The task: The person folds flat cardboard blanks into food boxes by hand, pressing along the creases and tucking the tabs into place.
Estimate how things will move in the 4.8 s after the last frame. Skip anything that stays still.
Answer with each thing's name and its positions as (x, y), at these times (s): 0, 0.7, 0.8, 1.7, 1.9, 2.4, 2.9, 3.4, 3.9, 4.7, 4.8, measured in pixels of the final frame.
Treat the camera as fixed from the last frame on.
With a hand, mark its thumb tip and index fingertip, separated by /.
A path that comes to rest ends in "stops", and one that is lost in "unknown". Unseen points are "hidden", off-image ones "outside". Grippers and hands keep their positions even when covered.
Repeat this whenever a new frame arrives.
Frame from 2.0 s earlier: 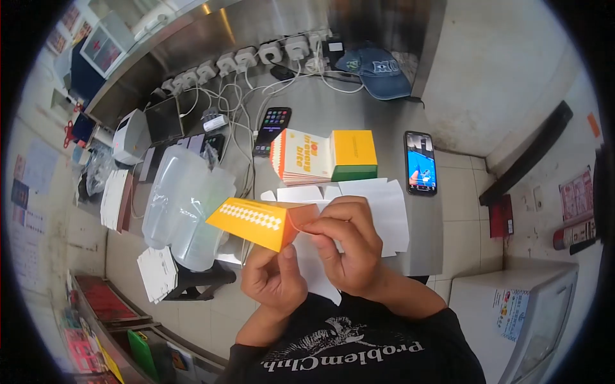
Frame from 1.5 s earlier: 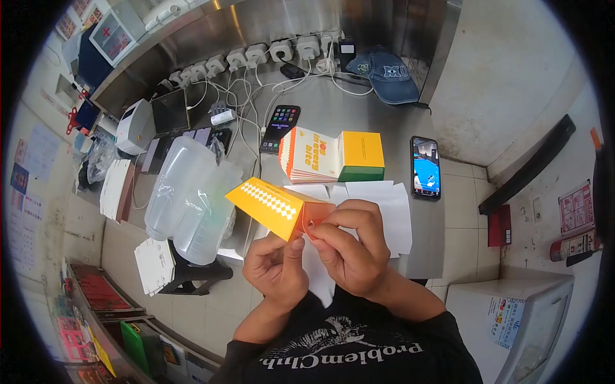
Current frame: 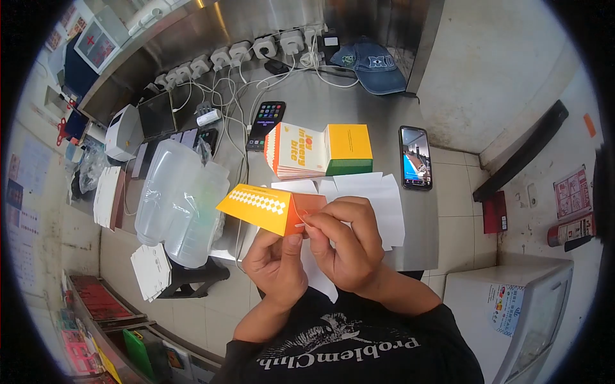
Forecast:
left hand: (293, 236)/(289, 220) (291, 241)/(278, 229) (293, 244)/(279, 229) (260, 248)/(280, 210) (237, 238)/(258, 215) (272, 237)/(268, 211) (292, 251)/(281, 221) (288, 235)/(283, 221) (283, 245)/(272, 221) (245, 235)/(251, 215) (259, 240)/(256, 220)
right hand: (307, 228)/(311, 215) (305, 237)/(301, 224) (307, 237)/(302, 224) (324, 253)/(319, 245) (313, 270)/(309, 266) (311, 261)/(314, 254) (318, 244)/(322, 231) (309, 246)/(311, 233) (309, 250)/(316, 241) (312, 253)/(313, 241) (313, 249)/(314, 236)

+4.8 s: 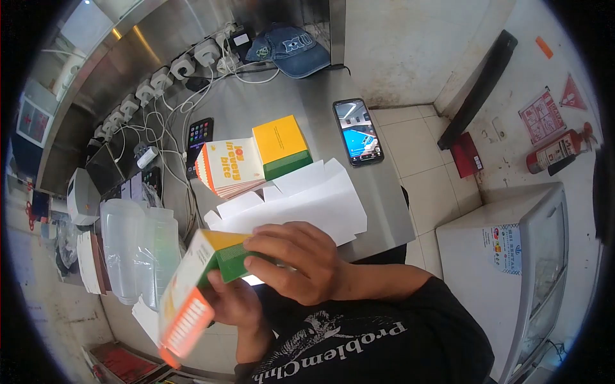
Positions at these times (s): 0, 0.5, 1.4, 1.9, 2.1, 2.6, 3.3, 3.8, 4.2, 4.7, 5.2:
left hand: (213, 274)/(207, 254) (242, 285)/(230, 258) (234, 280)/(231, 248) (227, 279)/(229, 247) (234, 277)/(235, 246) (237, 280)/(228, 248) (167, 292)/(167, 275) (215, 300)/(206, 288) (233, 293)/(227, 283) (225, 290)/(223, 270) (226, 282)/(215, 260)
right hand: (258, 273)/(250, 264) (254, 268)/(253, 254) (257, 267)/(250, 257) (255, 278)/(247, 265) (255, 279)/(246, 267) (258, 279)/(256, 263) (261, 274)/(255, 234) (252, 299)/(245, 282) (249, 297)/(245, 273) (248, 281)/(239, 265) (247, 287)/(236, 273)

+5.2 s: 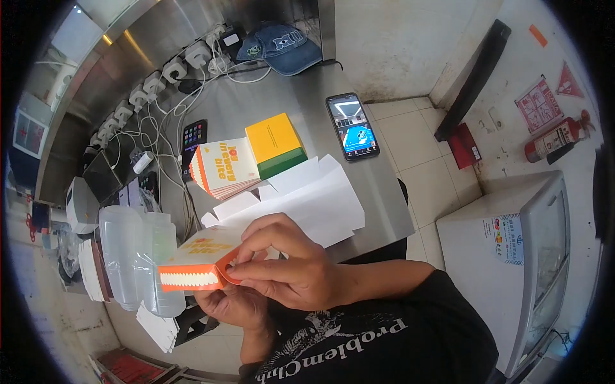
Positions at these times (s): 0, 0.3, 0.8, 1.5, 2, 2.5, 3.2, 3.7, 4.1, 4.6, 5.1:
left hand: (223, 284)/(212, 263) (225, 282)/(213, 262) (236, 295)/(219, 266) (193, 278)/(208, 251) (223, 277)/(224, 257) (248, 270)/(236, 254) (240, 272)/(229, 254) (247, 270)/(232, 257) (248, 274)/(233, 262) (246, 293)/(211, 269) (202, 307)/(184, 268)
right hand: (244, 288)/(232, 275) (243, 287)/(232, 273) (248, 287)/(245, 279) (265, 287)/(253, 283) (264, 280)/(257, 270) (265, 266)/(258, 255) (261, 281)/(254, 271) (264, 283)/(254, 272) (262, 291)/(249, 278) (257, 290)/(247, 280) (267, 272)/(251, 267)

